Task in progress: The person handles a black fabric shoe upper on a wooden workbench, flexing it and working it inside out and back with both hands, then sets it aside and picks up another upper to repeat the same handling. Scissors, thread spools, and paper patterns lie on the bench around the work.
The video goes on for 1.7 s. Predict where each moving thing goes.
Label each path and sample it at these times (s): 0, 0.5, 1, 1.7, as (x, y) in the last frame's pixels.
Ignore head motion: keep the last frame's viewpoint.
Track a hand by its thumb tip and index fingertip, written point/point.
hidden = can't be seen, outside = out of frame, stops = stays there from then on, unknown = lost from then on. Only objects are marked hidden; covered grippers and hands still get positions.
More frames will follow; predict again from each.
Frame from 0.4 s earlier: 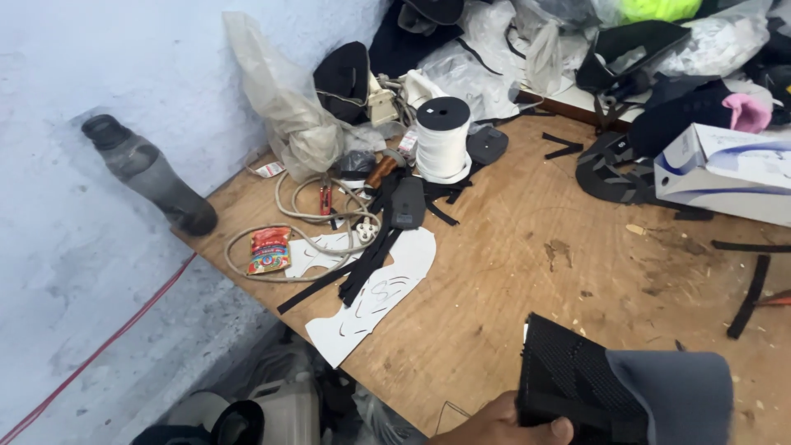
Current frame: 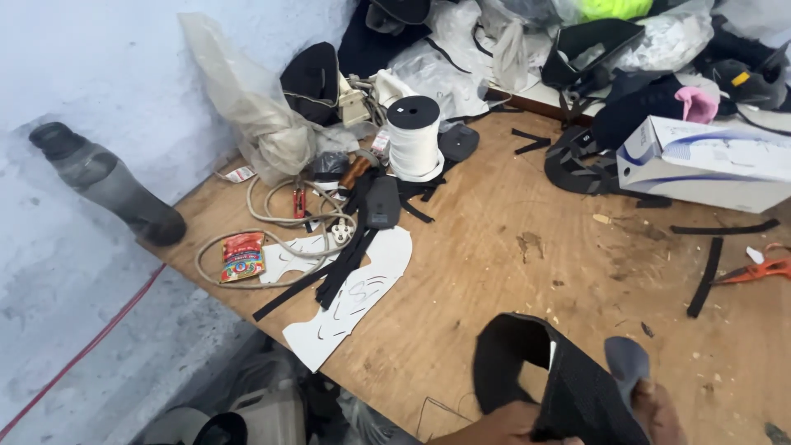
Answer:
black and grey fabric shoe upper: (562, 381) (566, 331) (565, 337) (574, 351)
left hand: (564, 429)/(573, 422) (522, 383)/(543, 343) (542, 381)/(533, 359) (516, 391)/(516, 387)
right hand: (692, 381)/(678, 393) (543, 380)/(532, 352) (551, 374)/(563, 356) (555, 375)/(564, 368)

